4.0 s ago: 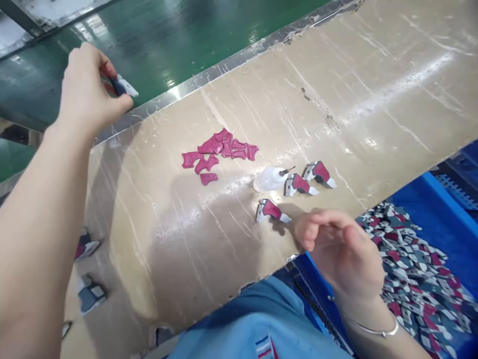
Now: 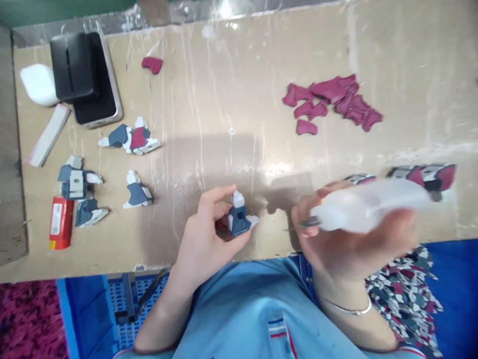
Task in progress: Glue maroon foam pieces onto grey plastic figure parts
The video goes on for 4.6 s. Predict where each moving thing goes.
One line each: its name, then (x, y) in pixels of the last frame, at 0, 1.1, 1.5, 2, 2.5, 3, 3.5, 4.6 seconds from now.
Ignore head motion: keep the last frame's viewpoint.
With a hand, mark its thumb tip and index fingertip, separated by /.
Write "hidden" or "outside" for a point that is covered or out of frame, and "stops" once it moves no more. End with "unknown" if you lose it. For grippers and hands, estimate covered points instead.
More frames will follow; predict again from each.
grey and white plastic figure part: (239, 216) (240, 216) (243, 215) (243, 220) (242, 222) (245, 219) (259, 217) (261, 247)
maroon foam piece: (306, 127) (268, 173) (238, 226) (239, 229) (232, 225) (238, 225) (248, 229) (254, 238)
left hand: (247, 224)/(232, 189) (250, 229)/(234, 194) (248, 238)/(237, 194) (250, 249)/(235, 194) (245, 232)/(231, 194) (240, 232)/(234, 195) (248, 233)/(238, 198) (257, 248)/(246, 241)

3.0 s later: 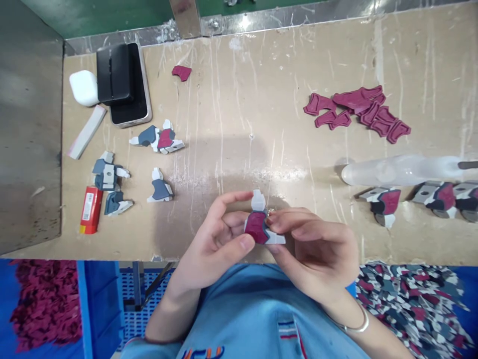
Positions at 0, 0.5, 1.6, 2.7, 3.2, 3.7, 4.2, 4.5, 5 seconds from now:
grey and white plastic figure part: (260, 222) (274, 222) (276, 251) (281, 265) (287, 248) (331, 242) (426, 228) (388, 209) hidden
maroon foam piece: (255, 227) (264, 232) (271, 242) (272, 251) (287, 236) (329, 233) (428, 232) (393, 219) hidden
grey figure part with maroon panel: (382, 203) (382, 203) (382, 203) (382, 203) (382, 203) (382, 203) (382, 203) (380, 190) hidden
grey figure part with maroon panel: (437, 197) (437, 197) (437, 197) (437, 197) (437, 197) (437, 197) (437, 197) (406, 181) hidden
grey figure part with maroon panel: (468, 199) (468, 199) (468, 199) (468, 199) (468, 199) (468, 199) (468, 199) (436, 188) hidden
left hand: (261, 233)/(253, 198) (265, 235)/(260, 200) (276, 251)/(265, 243) (303, 290)/(270, 248) (313, 261)/(267, 255) (338, 246)/(325, 219) (309, 31)/outside outside (265, 62)/(257, 49)
right hand: (269, 240)/(287, 241) (265, 229)/(266, 219) (278, 265)/(269, 241) (287, 290)/(291, 263) (304, 266)/(299, 243) (371, 244)/(365, 241) (450, 228)/(466, 219) (367, 196)/(379, 175) outside

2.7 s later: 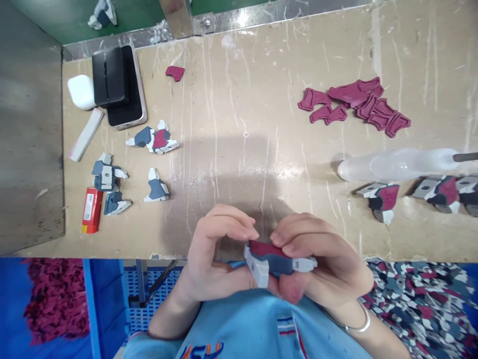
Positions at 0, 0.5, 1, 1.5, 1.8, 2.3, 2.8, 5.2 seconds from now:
grey and white plastic figure part: (275, 262) (281, 245) (326, 239) (424, 223) (387, 205) hidden hidden hidden
translucent glue bottle with needle tip: (396, 166) (396, 166) (396, 166) (396, 166) (396, 166) (396, 166) (379, 163) hidden
maroon foam piece: (265, 248) (276, 233) (322, 230) (427, 227) (393, 215) hidden hidden hidden
grey and white plastic figure part: hidden outside outside outside outside hidden (190, 195) (240, 214)
grey figure part with maroon panel: (381, 198) (381, 198) (381, 198) (381, 198) (379, 185) hidden hidden hidden
grey figure part with maroon panel: (439, 191) (439, 191) (439, 191) (439, 191) (408, 176) hidden hidden hidden
grey figure part with maroon panel: (469, 192) (469, 192) (469, 192) (469, 192) (439, 182) hidden hidden hidden
left hand: (290, 285)/(257, 244) (304, 258)/(257, 251) (332, 243)/(317, 216) (303, 24)/outside outside (255, 59)/(246, 45) (191, 194)/(196, 189) (261, 225)/(250, 184)
right hand: (274, 285)/(280, 259) (293, 262)/(290, 240) (364, 241)/(358, 237) (451, 223)/(467, 213) (366, 192)/(378, 170) outside (385, 157)/(363, 158) unknown

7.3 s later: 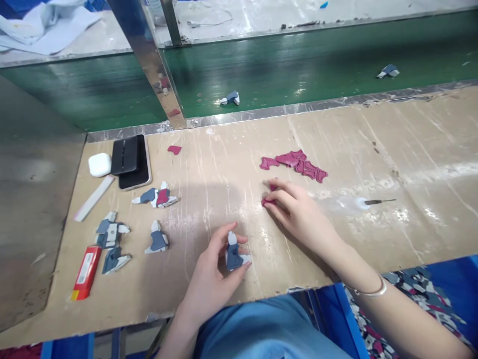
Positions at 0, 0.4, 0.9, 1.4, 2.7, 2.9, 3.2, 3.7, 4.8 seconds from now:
grey and white plastic figure part: (235, 254) (236, 253) (236, 250) (237, 249) (235, 245) (233, 246) (230, 248) (229, 251) (250, 250)
maroon foam piece: (266, 201) (271, 205) (255, 258) (251, 243) (234, 245) (233, 247) (228, 252) (226, 255) (244, 260)
left hand: (245, 261)/(237, 226) (246, 261)/(239, 226) (249, 260)/(237, 221) (249, 256)/(237, 219) (244, 259)/(236, 220) (245, 267)/(237, 221) (239, 261)/(231, 218) (239, 258)/(233, 224) (250, 258)/(245, 244)
right hand: (267, 202)/(263, 202) (266, 204)/(270, 207) (251, 256)/(251, 263) (259, 247)/(243, 230) (245, 259)/(232, 261) (240, 257)/(231, 259) (245, 267)/(237, 254) (240, 267)/(250, 257) (246, 256)/(243, 249)

